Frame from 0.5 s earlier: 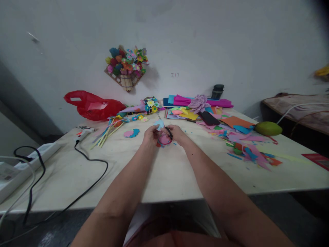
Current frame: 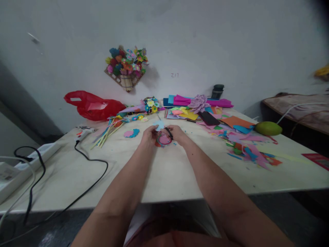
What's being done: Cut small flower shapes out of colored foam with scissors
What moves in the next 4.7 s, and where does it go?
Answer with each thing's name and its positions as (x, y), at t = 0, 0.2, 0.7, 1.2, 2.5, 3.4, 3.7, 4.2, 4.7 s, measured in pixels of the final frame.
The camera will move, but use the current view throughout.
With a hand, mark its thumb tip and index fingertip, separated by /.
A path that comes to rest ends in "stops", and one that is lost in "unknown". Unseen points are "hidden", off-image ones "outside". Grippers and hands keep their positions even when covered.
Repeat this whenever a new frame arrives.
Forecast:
black-handled scissors: (166, 128) (166, 128) (167, 127) (167, 128) (166, 128) (167, 128) (166, 128) (171, 125) (171, 123)
light blue foam piece: (160, 126) (159, 126) (160, 127) (160, 127) (160, 127) (160, 128) (160, 128) (161, 130) (166, 135)
left hand: (157, 127)/(155, 126) (157, 127)/(155, 126) (158, 128)/(154, 127) (157, 128)/(154, 126) (158, 128)/(155, 126) (158, 128)/(155, 127) (158, 128)/(155, 126) (160, 129)/(156, 129) (166, 135)/(162, 134)
right hand: (160, 131)/(163, 132) (161, 131)/(164, 131) (163, 129)/(165, 132) (163, 130)/(165, 133) (163, 131)/(165, 133) (163, 130)/(165, 133) (162, 132)/(165, 132) (165, 128)/(168, 127) (168, 129)/(169, 124)

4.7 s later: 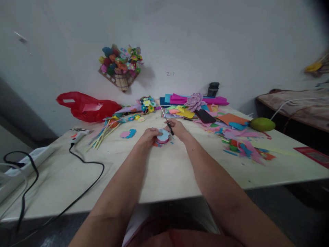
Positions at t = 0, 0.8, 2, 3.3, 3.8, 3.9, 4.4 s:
black-handled scissors: (168, 122) (167, 123) (167, 130) (167, 138) stops
light blue foam piece: (163, 134) (158, 128) (149, 125) (154, 129) stops
left hand: (162, 134)/(159, 133) (160, 130)/(158, 128) (151, 126)/(148, 125) (154, 130)/(152, 129) stops
right hand: (164, 128)/(165, 123) (163, 129)/(164, 124) (165, 134)/(170, 137) (167, 143)/(168, 143) stops

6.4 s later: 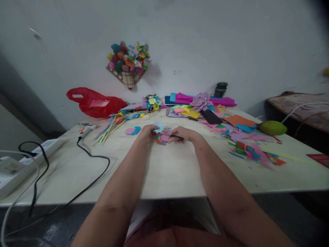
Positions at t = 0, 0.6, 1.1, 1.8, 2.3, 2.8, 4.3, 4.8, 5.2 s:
black-handled scissors: (171, 136) (171, 136) (171, 135) (171, 131) (169, 129) (167, 128) stops
light blue foam piece: (159, 128) (159, 127) (159, 127) (153, 123) (155, 122) stops
left hand: (158, 128)/(156, 127) (159, 128)/(156, 127) (158, 128)/(156, 126) (153, 124)/(152, 122) (156, 123)/(154, 122) stops
right hand: (169, 141)/(171, 141) (170, 141)/(170, 141) (168, 140)/(171, 141) (169, 137)/(174, 138) (165, 132)/(170, 134) (163, 130)/(167, 135) stops

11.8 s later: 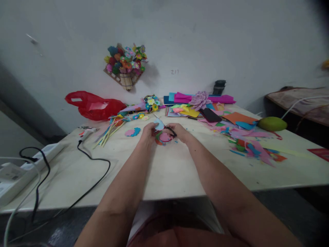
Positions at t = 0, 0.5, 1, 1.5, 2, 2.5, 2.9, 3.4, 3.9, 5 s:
black-handled scissors: (166, 128) (166, 127) (167, 126) (166, 127) (166, 127) (166, 127) (165, 127) (167, 126) (174, 120) (171, 121)
light blue foam piece: (159, 124) (161, 124) (161, 124) (160, 125) (160, 125) (160, 125) (159, 125) (160, 126) (163, 130) (162, 127)
right hand: (163, 131)/(164, 131) (163, 129)/(166, 131) (163, 129)/(166, 130) (162, 131)/(166, 131) (162, 131)/(165, 131) (161, 132)/(165, 131) (161, 132)/(164, 131) (162, 131)/(165, 130) (168, 124)/(171, 121) (167, 127)/(168, 123)

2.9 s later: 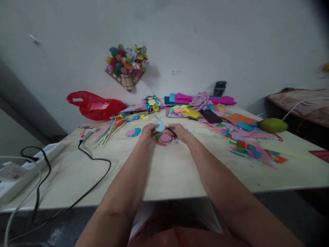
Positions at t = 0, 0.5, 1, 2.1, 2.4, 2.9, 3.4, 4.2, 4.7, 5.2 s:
black-handled scissors: (166, 128) (167, 127) (175, 121) (172, 122) (173, 120) (172, 122) (170, 125) (168, 128) stops
left hand: (159, 126)/(155, 126) (159, 126)/(154, 127) (163, 129)/(158, 130) (164, 128)/(162, 127) (164, 129)/(163, 127) (165, 129)/(163, 127) (160, 126)/(158, 125) stops
right hand: (162, 133)/(165, 132) (162, 132)/(166, 130) (168, 124)/(171, 122) (168, 127)/(169, 123) (169, 126)/(171, 122) (168, 128)/(169, 123) (165, 128)/(168, 127) (165, 131)/(168, 134) stops

